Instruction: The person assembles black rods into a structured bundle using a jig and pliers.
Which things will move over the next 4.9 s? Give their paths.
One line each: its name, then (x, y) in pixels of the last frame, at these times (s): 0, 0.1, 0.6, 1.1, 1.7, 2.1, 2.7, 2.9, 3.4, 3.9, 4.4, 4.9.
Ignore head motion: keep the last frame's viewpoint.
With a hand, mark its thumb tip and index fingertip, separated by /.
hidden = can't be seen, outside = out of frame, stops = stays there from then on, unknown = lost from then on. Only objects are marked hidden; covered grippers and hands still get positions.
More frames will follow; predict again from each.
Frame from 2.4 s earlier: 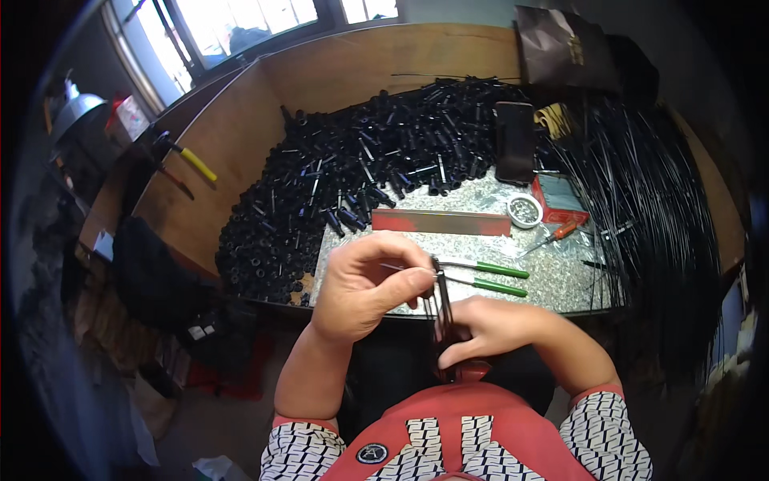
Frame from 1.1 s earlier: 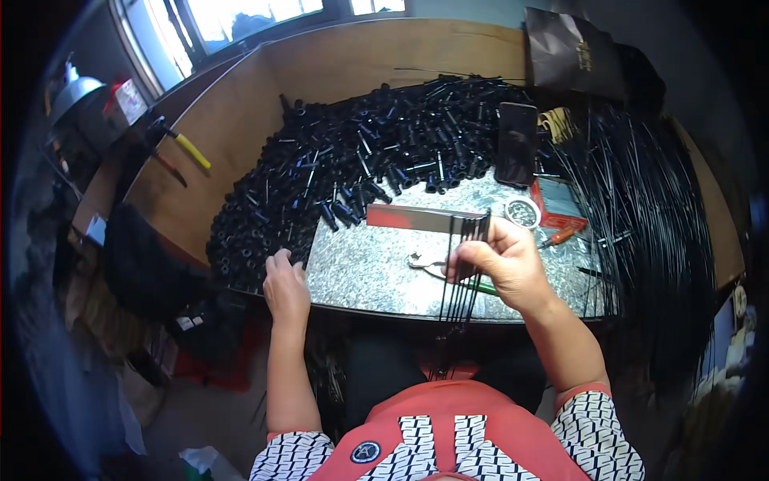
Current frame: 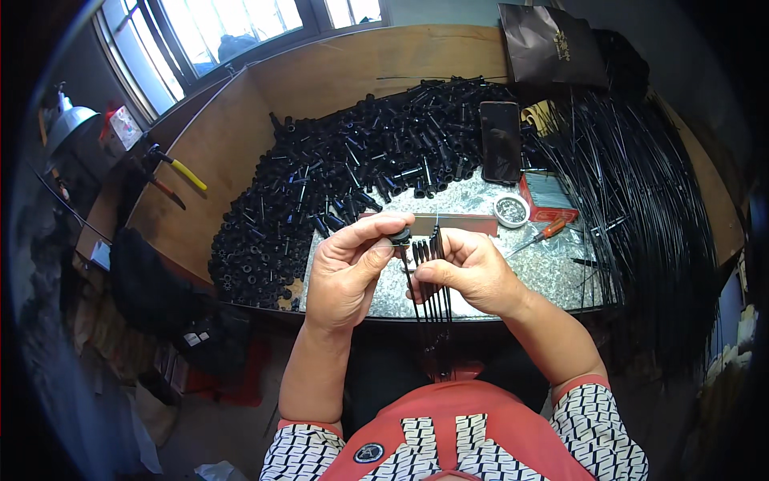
bundle of black rods: (434, 301) (434, 300) (433, 304) (430, 307) (430, 310) (434, 318) (412, 285) (415, 304) (402, 313) (411, 314) (385, 315) (405, 317)
black plastic ring cap: (399, 236) (398, 235) (398, 239) (399, 243) (401, 249) (406, 262) (371, 237) (373, 257) (371, 290) (393, 296) (376, 308) (397, 315)
green-handled pliers: (521, 276) (521, 276) (521, 276) (521, 276) (521, 276) (521, 276) (521, 276) (521, 276) (521, 276) (461, 271) (465, 270) (468, 288)
left hand: (391, 246)/(399, 216) (390, 246)/(398, 217) (401, 261)/(396, 230) (390, 259)/(397, 233) (389, 266)/(394, 238) (393, 271)/(408, 241) (386, 250)/(380, 221) (382, 266)/(385, 237) (396, 285)/(385, 260) (415, 292)/(406, 286) (409, 305)/(386, 290) (441, 319)/(406, 285)
right hand: (423, 266)/(420, 269) (423, 266)/(420, 269) (411, 274)/(412, 273) (409, 269)/(412, 279) (409, 270)/(411, 279) (417, 285)/(412, 290) (398, 283)/(421, 276) (398, 290)/(415, 286) (418, 316)/(442, 295) (457, 287)/(470, 278) (489, 287)/(506, 271) (497, 281)/(502, 264)

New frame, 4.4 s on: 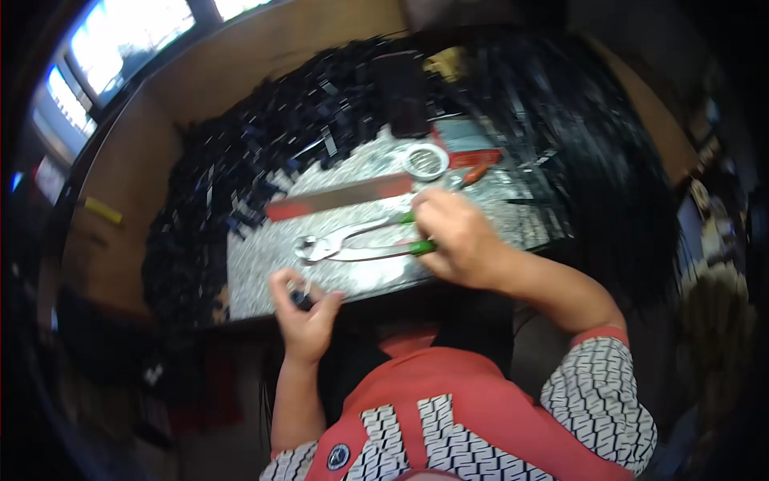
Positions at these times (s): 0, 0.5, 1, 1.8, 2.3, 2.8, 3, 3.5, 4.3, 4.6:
bundle of black rods: (310, 303) (328, 302) (331, 317) (340, 321) (337, 321) (333, 319) (334, 318) (336, 327) (330, 329) (333, 323)
black plastic ring cap: (299, 298) (320, 301) (322, 316) (332, 320) (330, 318) (325, 318) (327, 317) (330, 325) (324, 327) (329, 320)
green-handled pliers: (373, 238) (387, 256) (388, 303) (398, 314) (392, 314) (389, 313) (391, 310) (403, 140) (387, 145) (361, 220)
left hand: (333, 287)/(304, 276) (366, 296)/(323, 267) (362, 334)/(345, 299) (376, 347)/(356, 311) (366, 349)/(359, 300) (360, 335)/(353, 301) (364, 331)/(352, 297) (375, 343)/(338, 284) (374, 344)/(328, 285) (379, 337)/(329, 278)
right hand: (411, 249)/(425, 229) (419, 242)/(419, 223) (435, 299)/(437, 286) (450, 325)/(421, 294) (451, 317)/(407, 301) (421, 327)/(414, 304) (423, 321)/(423, 302) (435, 160)/(440, 155) (420, 157)/(425, 149) (364, 265)/(368, 262)

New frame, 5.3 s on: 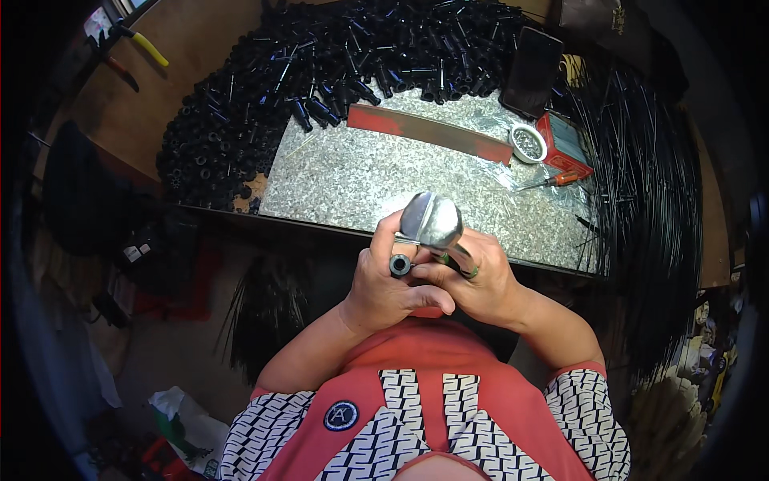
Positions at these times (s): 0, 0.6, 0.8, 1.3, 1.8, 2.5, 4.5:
bundle of black rods: (402, 269) (399, 270) (398, 271) (340, 256) (359, 250) (370, 254) hidden
black plastic ring cap: (400, 265) (395, 266) (393, 266) (331, 250) (351, 245) (363, 248) hidden
green-handled pliers: (442, 238) (434, 264) (423, 289) (409, 245) (427, 263) (434, 264) (552, 209)
left hand: (454, 314)/(415, 212) (446, 316)/(435, 241) (446, 307)/(413, 219) (373, 298)/(351, 197) (417, 279)/(379, 202) (425, 285)/(389, 203) (279, 227)/(290, 235)
right hand: (419, 273)/(421, 260) (420, 274)/(426, 259) (409, 280)/(420, 261) (444, 288)/(439, 240) (481, 283)/(450, 240) (491, 279)/(459, 238) (662, 221)/(676, 218)

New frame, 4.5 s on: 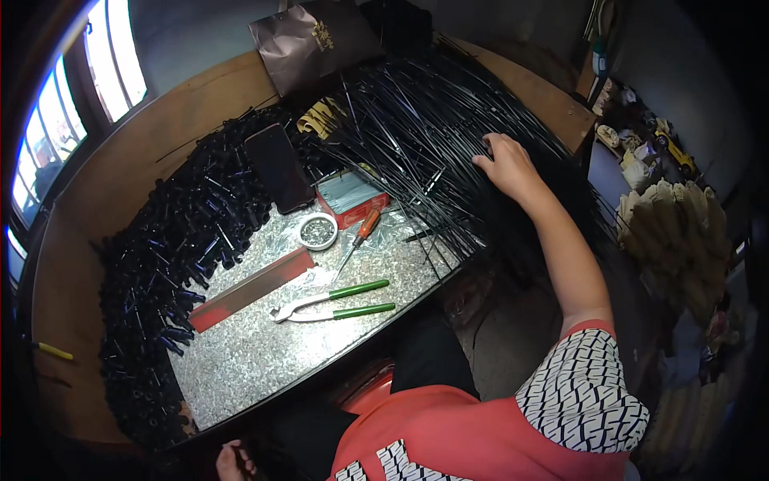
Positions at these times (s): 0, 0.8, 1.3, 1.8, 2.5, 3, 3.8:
bundle of black rods: hidden (464, 130) (469, 105) (472, 50) (473, 41) outside (358, 31)
left hand: (225, 428)/(238, 426) (263, 434)/(255, 437) (269, 438)/(261, 439) (273, 438)/(256, 432) (469, 229)/(466, 169) (471, 179)/(466, 136) (383, 112)/(279, 83)
right hand: (475, 156)/(485, 137) (462, 137)/(472, 136) (468, 111)/(481, 112) (477, 50)/(480, 48) (465, 39)/(465, 35) outside (378, 40)/(378, 16)

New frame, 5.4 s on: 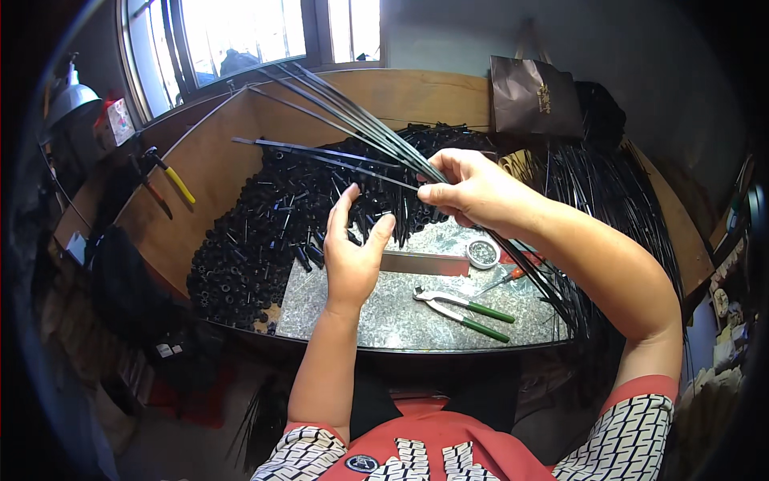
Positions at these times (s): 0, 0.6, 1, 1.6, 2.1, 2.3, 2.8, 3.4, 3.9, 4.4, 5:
green-handled pliers: (463, 313) (463, 313) (463, 313) (463, 313) (463, 313) (463, 313) (463, 313) (463, 313) (464, 307) (494, 302) (494, 302)
bundle of black rods: (433, 183) (425, 201) (400, 244) (405, 245) (411, 255) (383, 255) (404, 215) (386, 332) (415, 318) (416, 312) (412, 305)
black plastic sleeve: hidden hidden hidden hidden hidden hidden hidden hidden hidden (449, 342) (448, 237)
left hand: (388, 219)/(352, 190) (186, 233)/(204, 199) (382, 230)/(361, 201) (408, 284)/(365, 189) (421, 230)/(384, 197) (357, 194)/(356, 188) (400, 176)/(403, 165) (390, 366)/(410, 307) (425, 367)/(432, 323) (430, 363)/(431, 316) (424, 364)/(418, 316)
right hand: (417, 193)/(428, 189) (408, 202)/(421, 214) (396, 279)/(395, 242) (417, 275)/(414, 259) (434, 307)/(425, 274) (456, 349)/(445, 304) (457, 332)/(456, 341) (405, 378)/(408, 381) (458, 356)/(461, 344) (456, 353)/(456, 336) (462, 345)/(466, 341)

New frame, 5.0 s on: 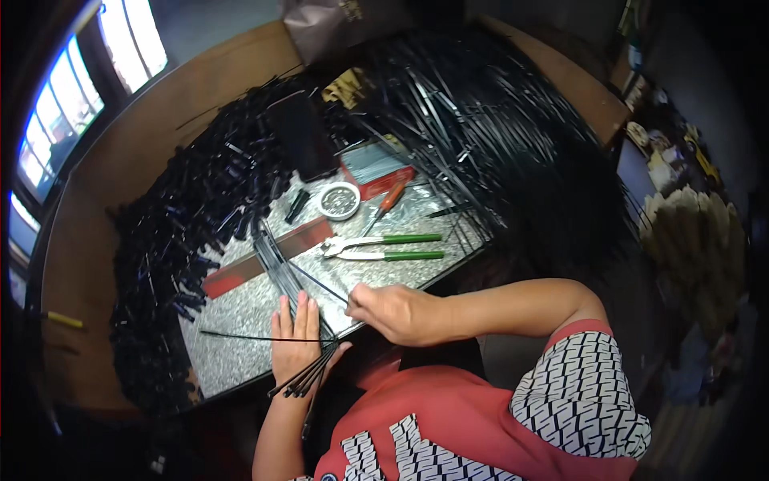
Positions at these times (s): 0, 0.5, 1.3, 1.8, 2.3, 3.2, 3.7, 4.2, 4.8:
single black rod: (330, 290) (503, 24) hidden hidden hidden hidden hidden hidden hidden
left hand: (347, 345)/(310, 303) (347, 344)/(315, 302) (349, 351)/(324, 303) (341, 346)/(307, 298) (349, 339)/(319, 297) (353, 339)/(331, 294) (349, 347)/(327, 297) stops
right hand: (361, 320)/(364, 312) (532, 42)/(519, 40) (563, 97)/(552, 83) (388, 284)/(367, 262) (274, 230)/(263, 226) (309, 165)/(306, 163) (390, 153)/(391, 157) stops

